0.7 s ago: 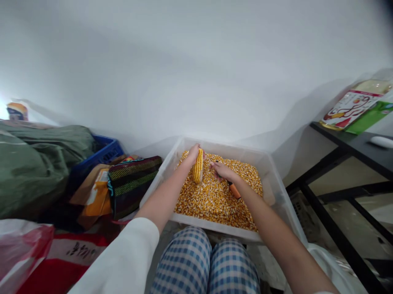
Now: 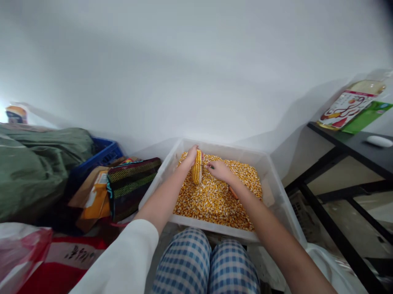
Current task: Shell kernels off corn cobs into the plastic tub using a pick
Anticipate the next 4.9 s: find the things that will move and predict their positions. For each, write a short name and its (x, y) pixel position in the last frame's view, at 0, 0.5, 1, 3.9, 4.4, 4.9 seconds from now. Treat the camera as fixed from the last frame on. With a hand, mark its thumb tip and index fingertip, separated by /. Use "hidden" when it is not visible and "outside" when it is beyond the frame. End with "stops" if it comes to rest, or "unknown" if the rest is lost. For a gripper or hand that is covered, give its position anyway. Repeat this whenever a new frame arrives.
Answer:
yellow corn cob: (197, 167) (197, 167) (199, 168) (204, 164) stops
metal pick with orange handle: (223, 179) (222, 178) (220, 177) (219, 171) (220, 172) (227, 178)
right hand: (207, 167)/(207, 170) (206, 167)/(207, 169) (206, 167)/(207, 171) (206, 161)/(207, 164) (206, 163)/(208, 164) (215, 157)/(215, 163)

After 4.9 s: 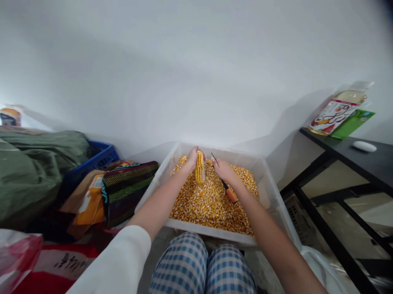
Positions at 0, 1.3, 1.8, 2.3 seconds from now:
left hand: (198, 147)/(204, 150) (201, 149)/(207, 153) (202, 150)/(207, 155) (207, 151)/(211, 159)
right hand: (211, 161)/(212, 166) (207, 167)/(206, 174) (207, 168)/(207, 173) (210, 171)/(209, 174)

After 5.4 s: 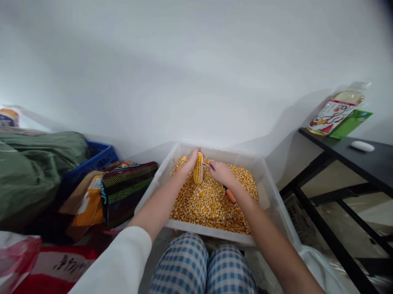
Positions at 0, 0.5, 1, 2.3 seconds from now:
yellow corn cob: (199, 168) (200, 169) (200, 170) (211, 170)
right hand: (209, 166)/(210, 169) (208, 165)/(209, 167) (209, 164)/(210, 168) (215, 171)/(216, 175)

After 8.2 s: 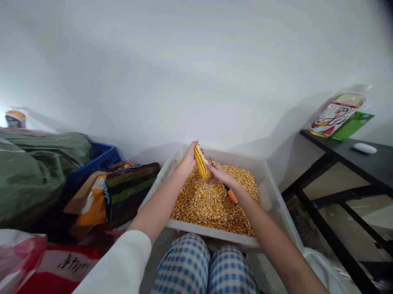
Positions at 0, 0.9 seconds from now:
yellow corn cob: (202, 163) (198, 170)
left hand: (198, 142)/(200, 146) (199, 154)/(199, 155)
right hand: (207, 164)/(206, 169) (207, 178)/(208, 180)

